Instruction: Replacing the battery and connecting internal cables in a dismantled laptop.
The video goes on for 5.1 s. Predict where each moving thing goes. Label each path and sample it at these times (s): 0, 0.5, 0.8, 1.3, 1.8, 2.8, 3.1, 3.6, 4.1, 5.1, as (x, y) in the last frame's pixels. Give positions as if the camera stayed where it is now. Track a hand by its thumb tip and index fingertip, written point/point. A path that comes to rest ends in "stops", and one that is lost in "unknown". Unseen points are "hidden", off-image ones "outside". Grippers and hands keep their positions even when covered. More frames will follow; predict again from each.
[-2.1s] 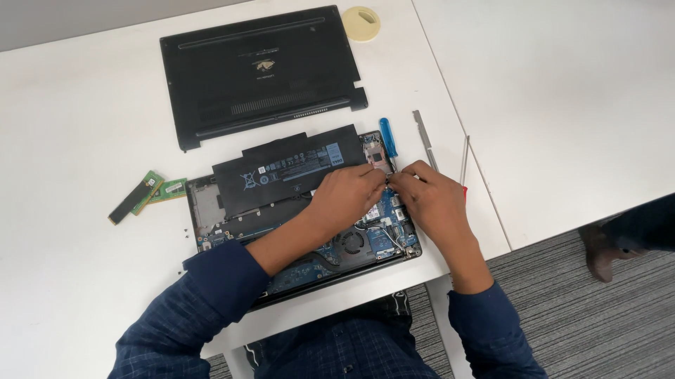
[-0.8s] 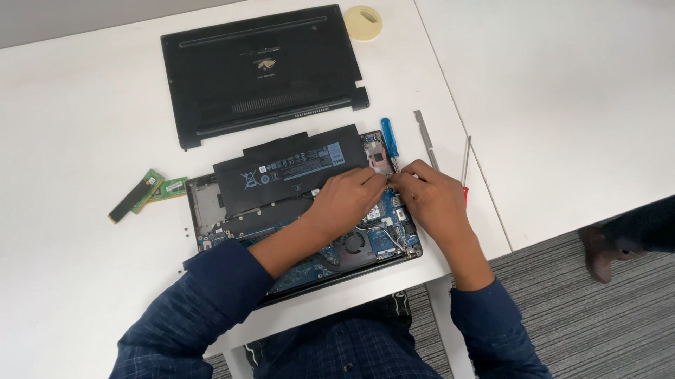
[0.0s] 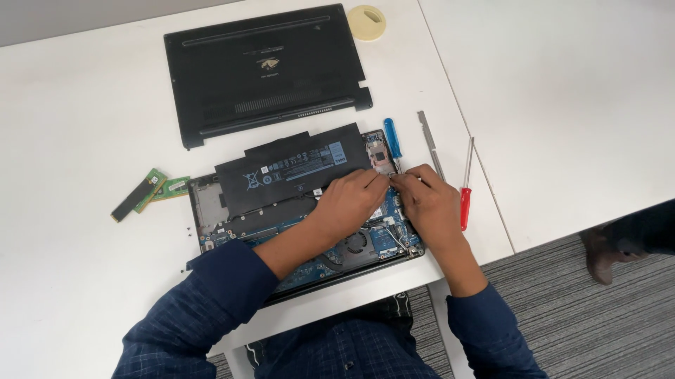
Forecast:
opened laptop with exposed blue motherboard: (305, 223) (305, 223) (305, 223) (305, 223) (305, 223) (305, 223) (305, 223) (304, 237) (305, 232) (306, 227)
left hand: (385, 190)/(379, 188) (385, 190)/(379, 189) (385, 192)/(379, 188) (386, 190)/(380, 186) (382, 192)/(380, 187) (387, 180)/(389, 175) (379, 183)/(379, 175) (332, 149)/(304, 115) (215, 222)/(185, 242) (290, 209)/(274, 140)
right hand: (400, 183)/(394, 177) (398, 185)/(394, 179) (399, 184)/(394, 178) (398, 185)/(395, 177) (397, 183)/(394, 177) (413, 176)/(401, 172) (413, 173)/(411, 168) (394, 202)/(402, 202) (392, 198)/(403, 199) (392, 196)/(400, 184)

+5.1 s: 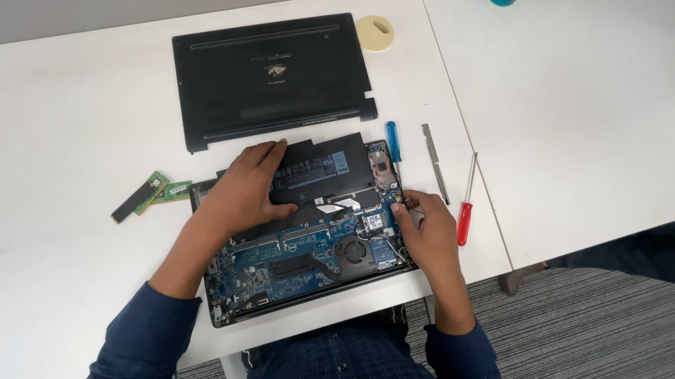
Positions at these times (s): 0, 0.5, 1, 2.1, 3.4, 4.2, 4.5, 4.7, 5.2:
opened laptop with exposed blue motherboard: (307, 232) (306, 231) (307, 232) (304, 231) (302, 237) (297, 239) (289, 235) (282, 232) (284, 234)
flat black laptop battery: (294, 177) (297, 187) (298, 192) (297, 191) (296, 196) (291, 196) (280, 196) (274, 199) (275, 217)
left hand: (292, 212)/(280, 141) (289, 223)/(279, 148) (306, 214)/(279, 149) (309, 181)/(293, 158) (312, 188)/(290, 161) (321, 160)/(289, 159) (323, 165)/(282, 174) (333, 173)/(281, 173) (350, 191)/(291, 187)
right hand: (395, 204)/(404, 192) (394, 202)/(404, 192) (408, 220)/(419, 215) (410, 250)/(420, 260) (413, 258)/(422, 271) (370, 289)/(357, 301) (364, 286)/(350, 292) (361, 280)/(349, 287) (348, 284)/(337, 281)

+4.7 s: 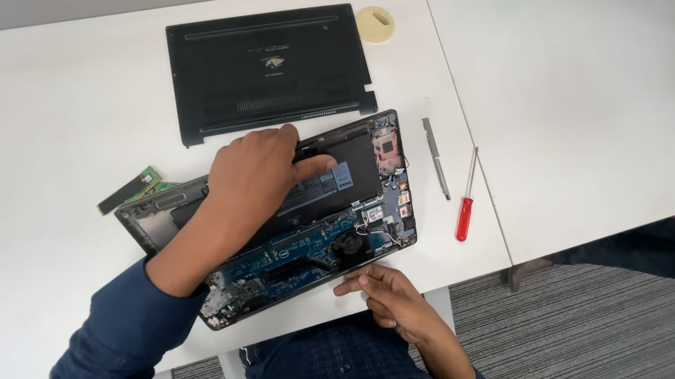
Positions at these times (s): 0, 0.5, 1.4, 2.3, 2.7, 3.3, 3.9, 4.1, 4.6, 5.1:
flat black laptop battery: (273, 193) (274, 212) (284, 230) (284, 233) (284, 235) (282, 240) stops
left hand: (333, 167)/(280, 166) (350, 185)/(290, 180) (371, 226)/(311, 221) (372, 227)/(315, 224) (375, 227)/(316, 228) (379, 225)/(321, 226) (381, 230)/(323, 227) (380, 228)/(324, 226) (380, 226)/(324, 226) (380, 222)/(326, 222)
right hand: (361, 275)/(348, 281) (347, 279)/(337, 275) (455, 235)/(451, 211) (433, 220)/(437, 214) (430, 219)/(435, 215) (432, 218)/(440, 216) (432, 220)/(440, 216) (432, 220)/(443, 215) (431, 221)/(440, 216) (432, 225)/(440, 220)

